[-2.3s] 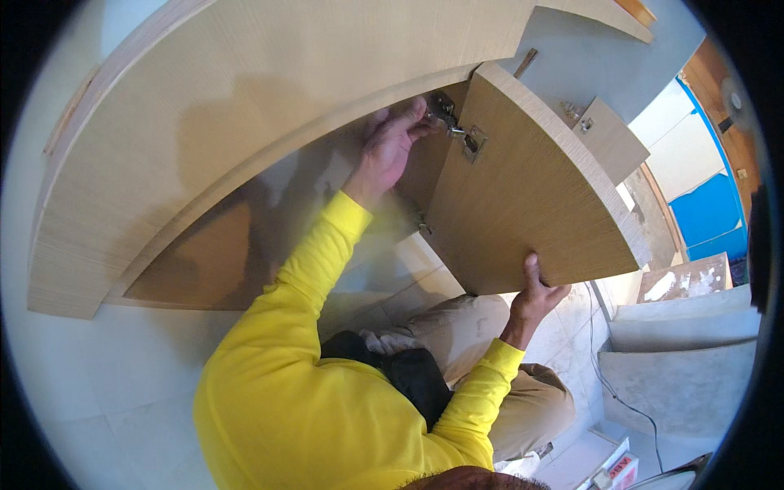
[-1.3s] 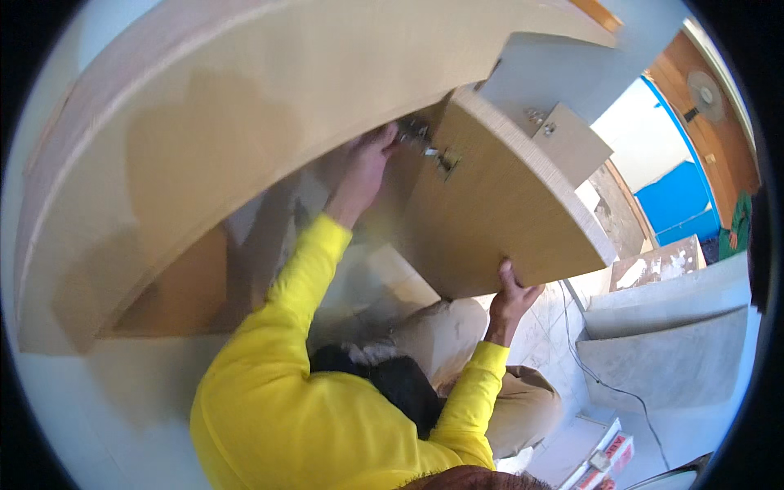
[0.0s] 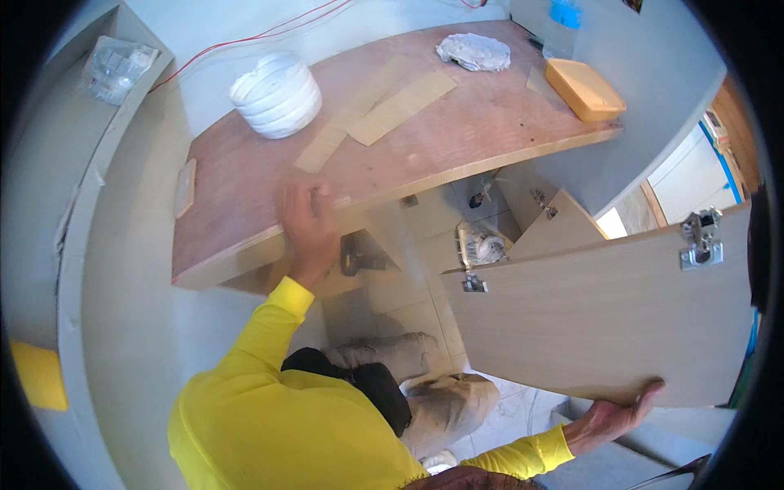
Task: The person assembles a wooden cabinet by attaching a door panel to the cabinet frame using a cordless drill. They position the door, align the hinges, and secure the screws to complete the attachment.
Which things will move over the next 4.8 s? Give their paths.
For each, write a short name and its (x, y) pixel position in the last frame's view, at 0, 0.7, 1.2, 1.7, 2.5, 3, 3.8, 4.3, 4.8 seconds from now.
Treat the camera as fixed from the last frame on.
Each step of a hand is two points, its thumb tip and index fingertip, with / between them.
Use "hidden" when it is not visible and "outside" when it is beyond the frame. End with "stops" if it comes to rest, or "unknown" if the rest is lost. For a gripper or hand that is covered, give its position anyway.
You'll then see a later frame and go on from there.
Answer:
light wooden door panel with hinges: (594, 318) (504, 179) (437, 163) (433, 156) (542, 49) stops
thin wooden stick: hidden (90, 466) (90, 466) (104, 471) hidden (45, 392) (348, 249) hidden hidden
left hand: (323, 187)/(319, 187) (295, 263)/(302, 266) (262, 294)/(246, 279) unknown
right hand: (658, 388)/(658, 370) (632, 148)/(605, 154) (534, 115)/(513, 122) (519, 123)/(520, 153) unknown

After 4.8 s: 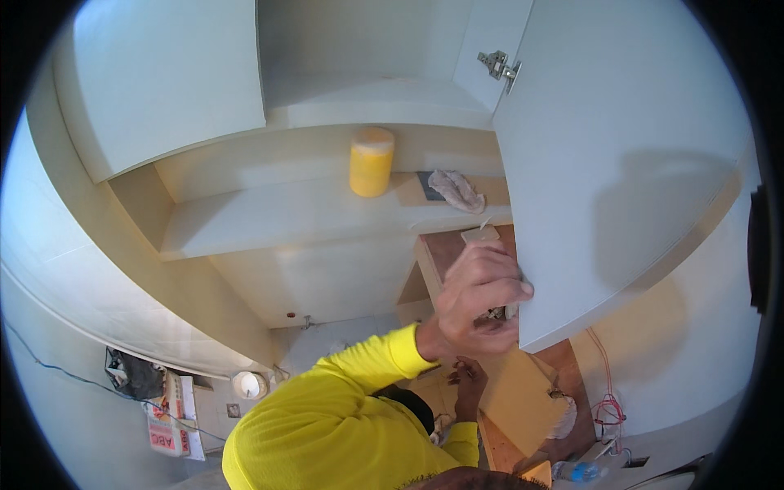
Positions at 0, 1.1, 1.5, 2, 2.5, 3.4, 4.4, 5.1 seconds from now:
white cabinet door: (625, 165) (586, 222) (586, 222) (586, 222) (586, 222) (476, 127) (392, 94) (392, 94)
thin wooden stick: hidden (446, 303) (441, 258) (464, 265) (453, 270) hidden (475, 282) (489, 291)
thin wooden sticks: hidden (385, 119) (353, 206) (359, 248) (371, 268) (358, 315) (416, 299) (450, 267)
left hand: (524, 295)/(515, 282) (377, 118)/(387, 116) (344, 200)/(353, 192) (355, 246)/(361, 240) (368, 266)/(373, 260) (356, 300)/(361, 305) (408, 301)/(411, 291) (441, 272)/(445, 272)
right hand: (459, 364)/(458, 360) (444, 316)/(444, 313) (442, 272)/(453, 261) (463, 276)/(468, 268) (449, 286)/(456, 279) (466, 222)/(476, 203) (477, 287)/(476, 277) (490, 287)/(493, 281)

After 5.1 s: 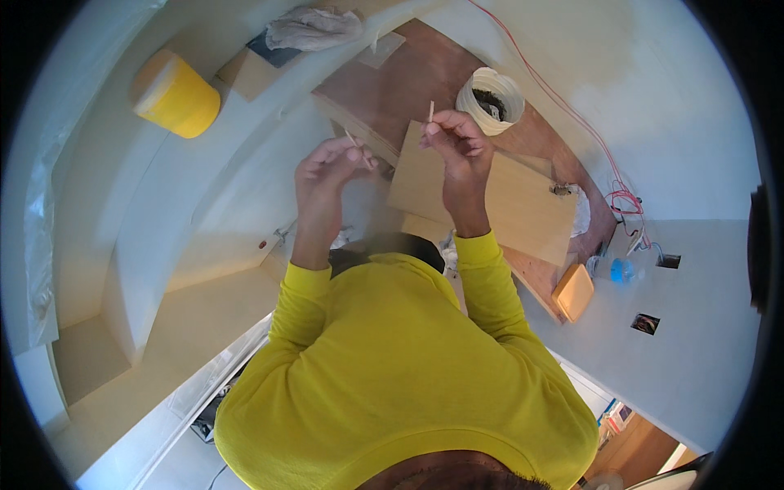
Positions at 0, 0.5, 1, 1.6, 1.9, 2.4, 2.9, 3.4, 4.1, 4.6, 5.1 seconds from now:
light wooden door panel with hinges: (492, 196) (492, 196) (492, 196) (492, 196) (492, 196) (492, 196) (492, 196) (492, 196) (481, 201) (484, 232) (490, 374)
thin wooden stick: (430, 115) (470, 149) (483, 162) (485, 169) (488, 169) (492, 164) (369, 107) (233, 73) stops
thin wooden sticks: (359, 149) (399, 132) (429, 139) (466, 152) (470, 150) (467, 140) hidden hidden hidden hidden hidden
left hand: (354, 150)/(360, 143) (390, 130)/(399, 131) (424, 128)/(432, 129) (478, 156)/(480, 150) (479, 156)/(481, 149) (465, 150)/(465, 143) (404, 148)/(408, 143) (369, 169)/(373, 167) (392, 159)/(391, 157) (379, 198)/(382, 199) (388, 221)/(388, 222)
right hand: (432, 129)/(432, 118) (467, 154)/(468, 146) (481, 171)/(488, 167) (489, 175)/(499, 168) (490, 174)/(500, 168) (498, 169)/(505, 166) (342, 43)/(340, 27) (443, 206)/(445, 206) (502, 239)/(495, 245) (527, 262)/(529, 262) (423, 394)/(434, 401)

